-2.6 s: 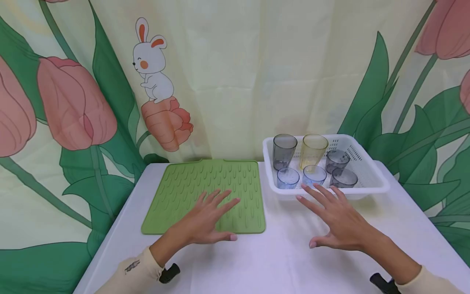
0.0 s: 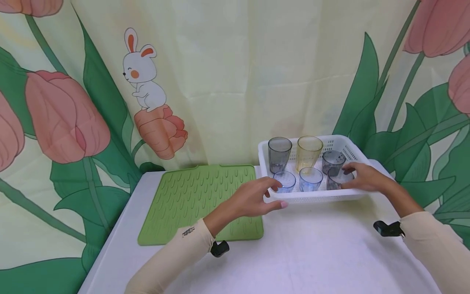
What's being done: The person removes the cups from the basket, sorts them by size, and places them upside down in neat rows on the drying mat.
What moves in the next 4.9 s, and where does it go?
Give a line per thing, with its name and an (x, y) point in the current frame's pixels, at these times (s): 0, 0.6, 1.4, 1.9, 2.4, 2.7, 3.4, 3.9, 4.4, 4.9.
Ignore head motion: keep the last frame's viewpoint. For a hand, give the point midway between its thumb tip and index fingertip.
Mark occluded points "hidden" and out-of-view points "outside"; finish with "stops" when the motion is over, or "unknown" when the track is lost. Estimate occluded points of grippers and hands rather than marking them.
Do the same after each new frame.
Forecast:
small gray cup: (339, 179) (343, 171) (311, 194) (302, 204) (294, 195) (290, 196) (282, 203) (278, 207) (264, 206) (243, 199)
left hand: (286, 197) (299, 178) (306, 196) (299, 204) (292, 196) (287, 193) (272, 201) (268, 209) (258, 211) (233, 211)
right hand: (343, 179) (346, 170) (314, 195) (306, 204) (293, 208) (287, 207) (295, 208) (293, 205) (275, 201) (253, 194)

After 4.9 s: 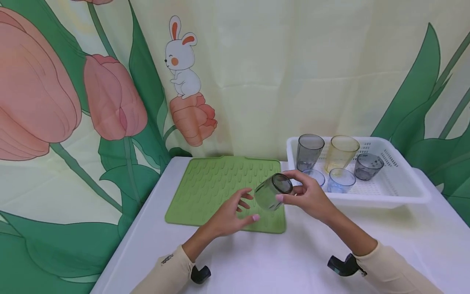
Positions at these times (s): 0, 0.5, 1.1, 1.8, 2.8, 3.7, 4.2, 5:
small gray cup: (272, 191) (246, 177) (219, 158) (208, 157) (200, 158) stops
left hand: (258, 203) (224, 210) (191, 208) (180, 212) (180, 212) stops
right hand: (282, 188) (252, 171) (220, 153) (208, 152) (200, 154) (204, 153) (213, 150) (236, 160)

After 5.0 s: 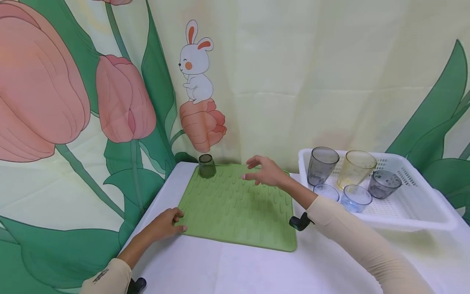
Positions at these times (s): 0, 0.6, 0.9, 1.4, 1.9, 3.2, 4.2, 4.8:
small blue cup: (355, 198) (355, 198) (355, 198) (355, 198) (355, 198) (358, 197) (352, 188) (315, 207)
left hand: (186, 225) (186, 225) (186, 225) (186, 226) (186, 226) (185, 227) (229, 211) (262, 208)
right hand: (246, 170) (279, 194) (306, 198) (344, 186) (363, 190) (364, 195) (357, 187) (319, 208)

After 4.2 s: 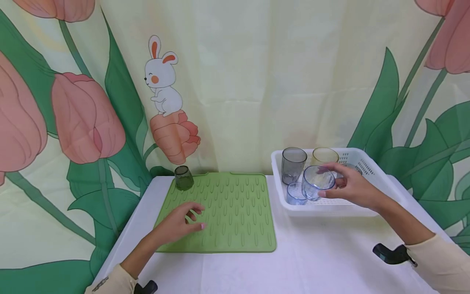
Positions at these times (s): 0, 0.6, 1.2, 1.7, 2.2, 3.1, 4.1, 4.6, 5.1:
small blue cup: (317, 183) (285, 205) (270, 218) (269, 224) (268, 220) (271, 222) (262, 217) (247, 213) (233, 202)
left hand: (207, 219) (237, 211) (264, 219) (267, 223) (267, 218) (261, 218) (252, 221) (237, 219) (203, 229)
right hand: (322, 181) (290, 205) (274, 219) (273, 223) (269, 231) (274, 230) (271, 214) (258, 208) (241, 194)

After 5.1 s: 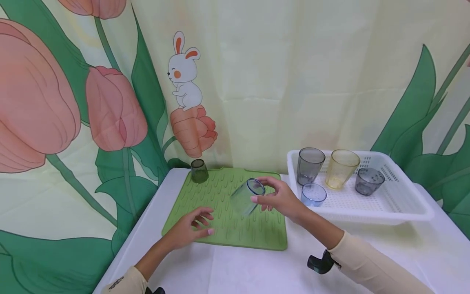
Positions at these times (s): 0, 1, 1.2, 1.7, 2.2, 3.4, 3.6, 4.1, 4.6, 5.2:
small blue cup: (247, 197) (228, 176) (226, 176) (222, 173) stops
left hand: (215, 222) (180, 226) stops
right hand: (255, 191) (230, 170) (228, 170) (224, 167) (223, 164) (223, 165) (223, 165) (227, 164) (234, 166) (252, 177)

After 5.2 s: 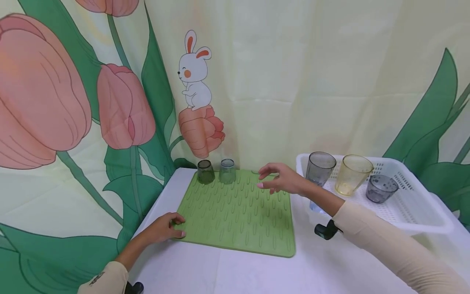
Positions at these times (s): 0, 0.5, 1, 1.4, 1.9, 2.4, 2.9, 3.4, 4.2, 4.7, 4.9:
small blue cup: (318, 205) (318, 205) (318, 205) (318, 205) (318, 205) (324, 201) (331, 193) (334, 193) (324, 212) (318, 206) (317, 201)
left hand: (187, 230) (196, 227) (221, 220) (247, 212) (274, 204) (293, 199) (305, 189) (318, 188) (321, 211) (317, 204) (315, 198)
right hand: (261, 180) (294, 191) (326, 190) (334, 191) (330, 198) (328, 203) (335, 191) (338, 193) (328, 211) (326, 214) (318, 218)

